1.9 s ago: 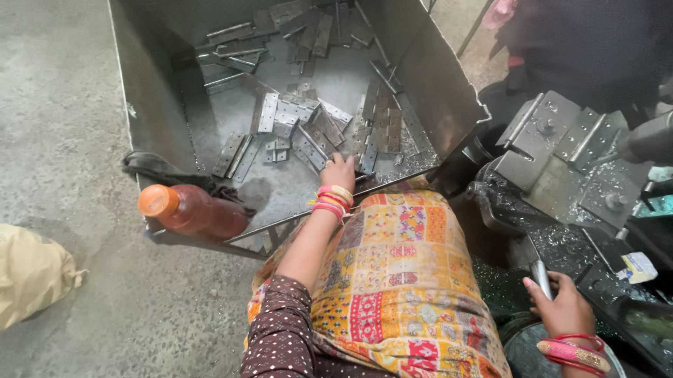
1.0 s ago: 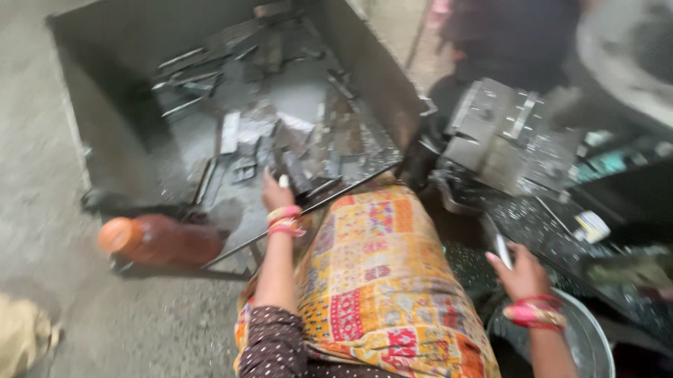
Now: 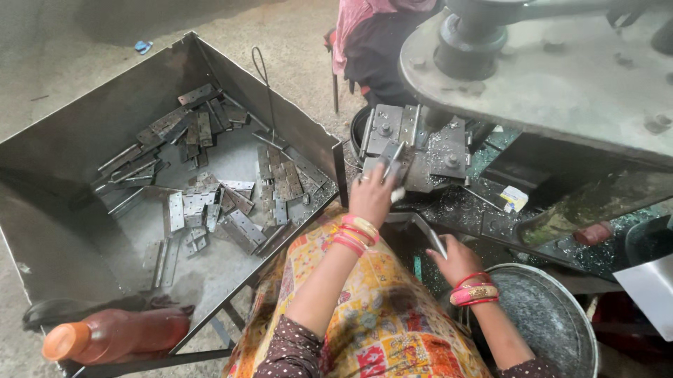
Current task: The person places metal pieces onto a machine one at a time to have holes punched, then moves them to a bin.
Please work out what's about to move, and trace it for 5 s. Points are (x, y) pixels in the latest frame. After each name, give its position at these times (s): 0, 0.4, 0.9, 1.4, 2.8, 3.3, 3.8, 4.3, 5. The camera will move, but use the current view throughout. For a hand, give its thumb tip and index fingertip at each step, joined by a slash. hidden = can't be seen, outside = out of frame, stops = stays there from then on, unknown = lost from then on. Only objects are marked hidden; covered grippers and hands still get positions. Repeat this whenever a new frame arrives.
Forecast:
metal press lever: (423, 225) (426, 230) (425, 228) (425, 231) (423, 245) (430, 232) (430, 229) (430, 229) (426, 241)
steel hinge: (392, 160) (409, 179) (410, 163) (410, 166) (413, 133) (411, 170) (417, 163) (397, 159) (415, 165)
left hand: (393, 189)/(392, 165) (418, 208)/(406, 194) (409, 197)/(405, 182) (408, 196)/(403, 182) (409, 155)/(407, 149) (408, 206)/(405, 191) (418, 173)/(416, 168) (411, 185)/(391, 160) (412, 199)/(409, 182)
right hand: (428, 251)/(441, 239) (426, 259)/(447, 249) (426, 254)/(445, 245) (425, 264)/(445, 256) (425, 274)/(442, 270) (443, 223)/(461, 216) (453, 222)/(470, 214) (451, 223)/(466, 215) (423, 272)/(443, 264)

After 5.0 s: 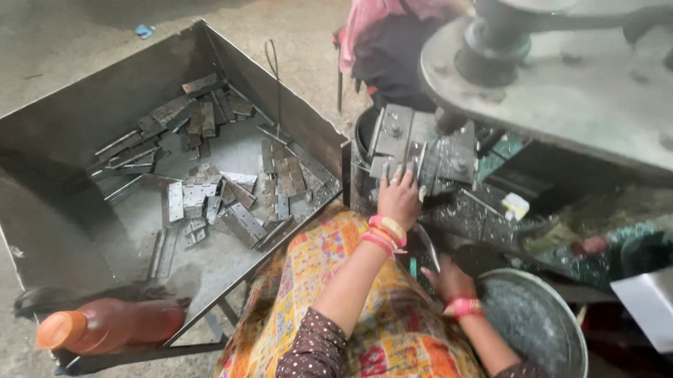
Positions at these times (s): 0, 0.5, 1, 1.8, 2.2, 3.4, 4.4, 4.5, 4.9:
metal press lever: (426, 239) (422, 242) (421, 240) (435, 238) (440, 229) (432, 229) stops
steel hinge: (421, 163) (417, 154) (417, 139) (426, 128) (426, 128) (426, 128) (426, 128) (426, 128) (424, 116)
steel hinge: (243, 225) (243, 225) (243, 225) (243, 225) (236, 221) (400, 162) (428, 170) (427, 175) (423, 165)
left hand: (416, 197)/(413, 180) (415, 180)/(409, 169) (415, 172)/(411, 164) (397, 174)/(398, 164) (253, 221)/(230, 216) (394, 190)/(400, 167) (428, 200)/(418, 186) (430, 202)/(418, 191) (419, 195)/(415, 177)
right hand: (422, 269)/(441, 262) (424, 272)/(441, 266) (423, 270)/(438, 268) (432, 262)/(450, 262) (445, 253)/(464, 259) (432, 254)/(450, 256) stops

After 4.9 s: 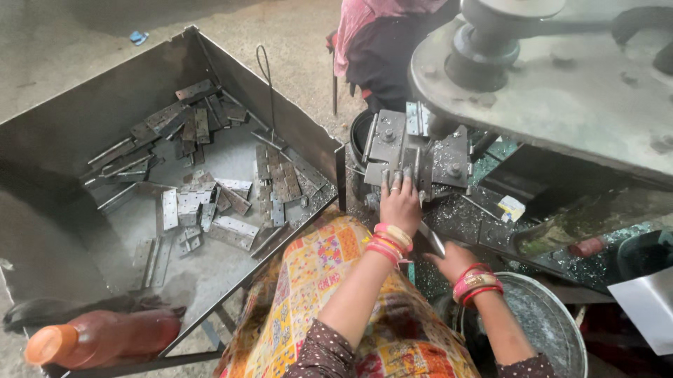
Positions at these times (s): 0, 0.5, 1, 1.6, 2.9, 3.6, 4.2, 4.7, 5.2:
steel hinge: (416, 167) (416, 164) (416, 151) (421, 142) (437, 181) (424, 166) (420, 159) (420, 150) (422, 136)
left hand: (414, 196)/(410, 179) (409, 199)/(407, 185) (416, 177)/(408, 164) (416, 178)/(414, 168) (426, 186)/(423, 179) (426, 192)/(416, 174) (422, 180)/(411, 163) (415, 179)/(412, 162) (416, 169)/(414, 162)
right hand: (424, 256)/(445, 254) (424, 271)/(439, 272) (425, 271)/(442, 270) (426, 274)/(439, 271) (460, 228)/(476, 220) (452, 232)/(463, 227) (429, 259)/(448, 253) stops

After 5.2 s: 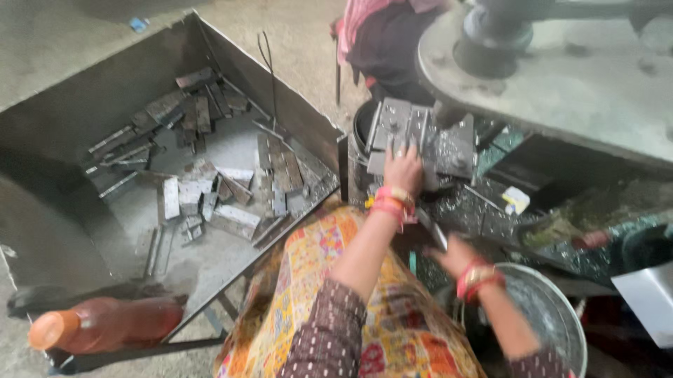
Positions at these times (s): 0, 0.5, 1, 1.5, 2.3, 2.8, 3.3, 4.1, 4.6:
metal press lever: (430, 224) (436, 237) (446, 224) (444, 223) (443, 222) (435, 225) (437, 225) (435, 231) (438, 223)
steel hinge: (423, 130) (431, 125) (431, 125) (431, 125) (431, 125) (431, 125) (431, 125) (432, 114) (431, 120)
steel hinge: (236, 220) (236, 220) (247, 217) (248, 218) (249, 215) (414, 193) (436, 169) (431, 157) (430, 163)
left hand: (416, 164)/(414, 157) (404, 172)/(404, 166) (256, 217)/(234, 202) (260, 217)/(234, 197) (249, 214)/(250, 199) (412, 211)/(416, 202) (434, 196)/(422, 182) (423, 186)/(420, 171) (423, 189)/(420, 180)
right hand: (428, 253)/(447, 250) (429, 262)/(449, 259) (453, 253)/(473, 256) (451, 252)/(470, 254) (442, 251)/(455, 247) (436, 254)/(455, 253) (434, 255)/(455, 252) (433, 260)/(451, 256) (438, 251)/(459, 252)

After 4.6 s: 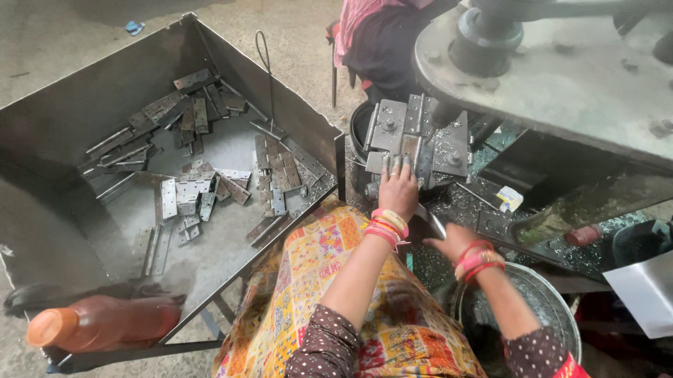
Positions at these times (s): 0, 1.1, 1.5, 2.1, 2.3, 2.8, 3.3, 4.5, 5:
metal press lever: (428, 217) (429, 217) (427, 231) (425, 220) (433, 220) (435, 221) (435, 221) (427, 221) (428, 220)
steel hinge: (417, 156) (418, 137) (421, 135) (419, 124) (417, 156) (437, 159) (397, 157) (419, 149) (417, 148)
left hand: (413, 183)/(410, 174) (416, 164)/(411, 152) (416, 169)/(415, 160) (414, 154)/(412, 147) (417, 197)/(413, 185) (423, 173)/(421, 168) (415, 176)/(413, 162) (421, 170)/(410, 154) (418, 169)/(408, 156)
right hand: (429, 244)/(449, 245) (428, 247)/(450, 246) (427, 268)/(448, 257) (429, 248)/(446, 244) (444, 219)/(464, 206) (457, 217)/(468, 209) (452, 216)/(464, 211) (426, 251)/(443, 247) (430, 248)/(446, 246)

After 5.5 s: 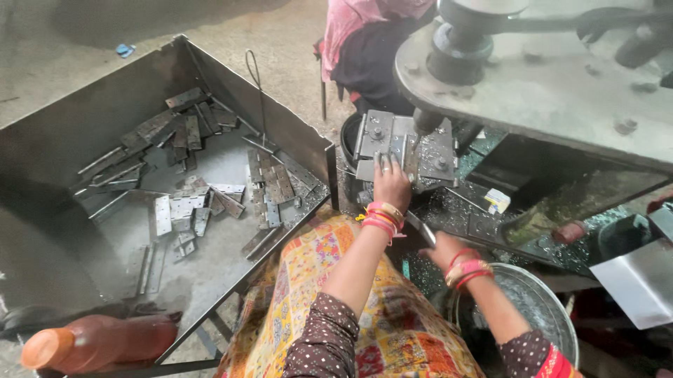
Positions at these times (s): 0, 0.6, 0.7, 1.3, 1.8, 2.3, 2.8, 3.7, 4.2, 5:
steel hinge: (404, 153) (407, 150) (408, 146) (406, 136) (407, 135) (407, 128) (411, 130) (407, 133) (407, 133) (412, 116)
steel hinge: (268, 213) (268, 213) (268, 213) (268, 213) (268, 213) (268, 213) (268, 213) (261, 208) (407, 177) (406, 157)
left hand: (407, 175)/(395, 164) (405, 173)/(397, 161) (407, 169)/(399, 157) (406, 164)/(401, 151) (405, 165)/(400, 154) (406, 150)/(402, 151) (409, 157)/(408, 151) (258, 211)/(251, 207) (416, 213)/(420, 201) (404, 193)/(401, 178)
right hand: (422, 254)/(437, 248) (420, 258)/(438, 257) (423, 251)/(439, 252) (417, 261)/(433, 254) (418, 264)/(433, 262) (421, 257)/(439, 254) (425, 266)/(443, 267) (428, 253)/(445, 250) (424, 255)/(443, 254) (422, 273)/(440, 266)

